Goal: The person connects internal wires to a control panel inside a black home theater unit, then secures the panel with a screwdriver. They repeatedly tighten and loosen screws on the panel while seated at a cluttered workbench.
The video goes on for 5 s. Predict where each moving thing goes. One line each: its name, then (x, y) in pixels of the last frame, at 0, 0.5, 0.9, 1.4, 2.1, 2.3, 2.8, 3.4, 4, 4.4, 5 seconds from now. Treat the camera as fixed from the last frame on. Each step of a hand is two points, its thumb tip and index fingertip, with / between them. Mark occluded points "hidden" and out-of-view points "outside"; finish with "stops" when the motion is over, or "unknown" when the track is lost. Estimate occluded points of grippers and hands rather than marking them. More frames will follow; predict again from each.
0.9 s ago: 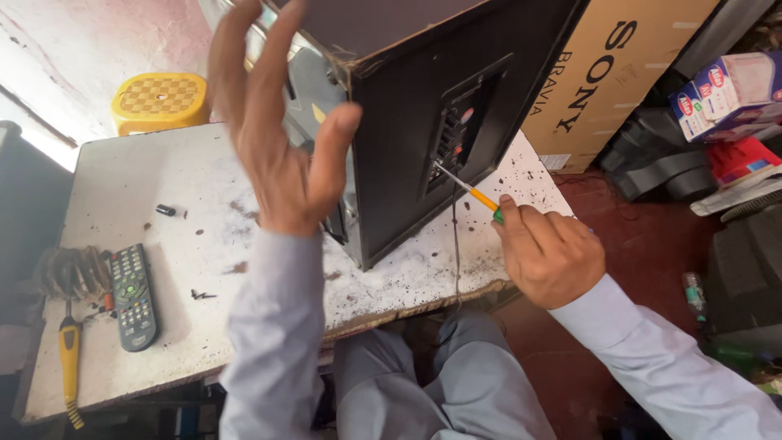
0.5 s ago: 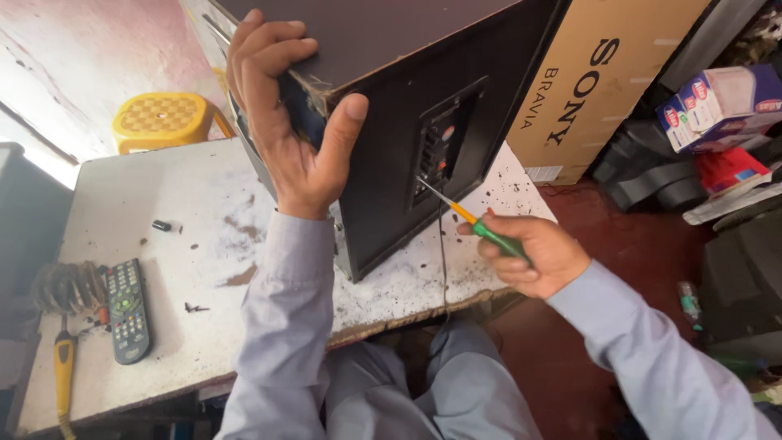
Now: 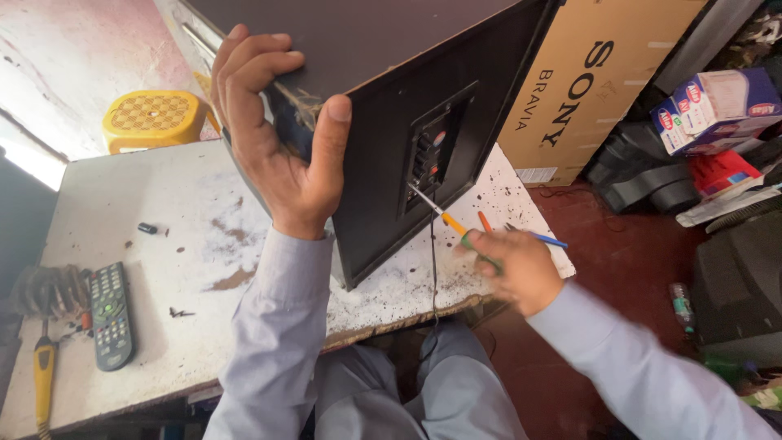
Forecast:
green and yellow screwdriver: (456, 225) (459, 215) (456, 219) (454, 225) (504, 261) (500, 264) (486, 306) (498, 313) (498, 288) (484, 282) (493, 209)
small black screw: (186, 314) (186, 314) (186, 314) (186, 314) (148, 334) (157, 325) (282, 292) (434, 252) (434, 228) (431, 222) (421, 143)
left hand: (343, 99)/(297, 70) (343, 93)/(294, 62) (343, 92)/(291, 61) (354, 108)/(297, 68) (139, 354)/(132, 338) (140, 344)/(138, 332) (177, 323)/(181, 319) (423, 249)/(434, 248) (427, 227)/(444, 230) (426, 224)/(443, 227) (427, 159)/(439, 148)
right hand: (467, 247)/(461, 251) (471, 234)/(473, 228) (472, 228)/(473, 224) (475, 226)/(454, 254) (504, 272)/(492, 276) (500, 277)/(489, 285) (488, 319)/(473, 315) (510, 337)/(505, 305) (512, 307)/(504, 278) (501, 298)/(484, 283) (507, 238)/(509, 214)

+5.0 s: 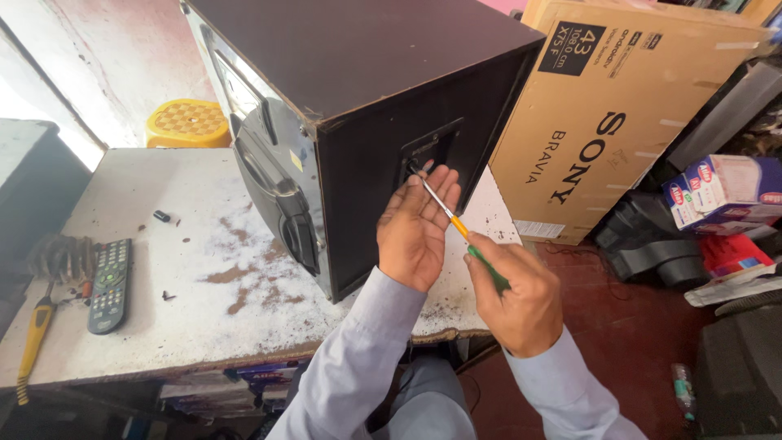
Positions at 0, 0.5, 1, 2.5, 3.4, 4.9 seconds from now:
green and yellow screwdriver: (461, 227) (456, 215) (454, 214) (447, 210) (449, 211) (456, 212)
small black screw: (412, 167) (404, 167) (403, 167) (388, 164) (386, 169) (399, 168)
left hand: (413, 180)/(427, 173) (407, 176)/(419, 171) (405, 175)/(418, 171) (429, 180)/(433, 180) (423, 179)/(425, 179) (419, 174)/(426, 171)
right hand: (471, 257)/(473, 233) (469, 249)/(469, 224) (470, 247)/(465, 223) (458, 232)/(473, 225) (451, 242)/(470, 232) (466, 232)/(483, 227)

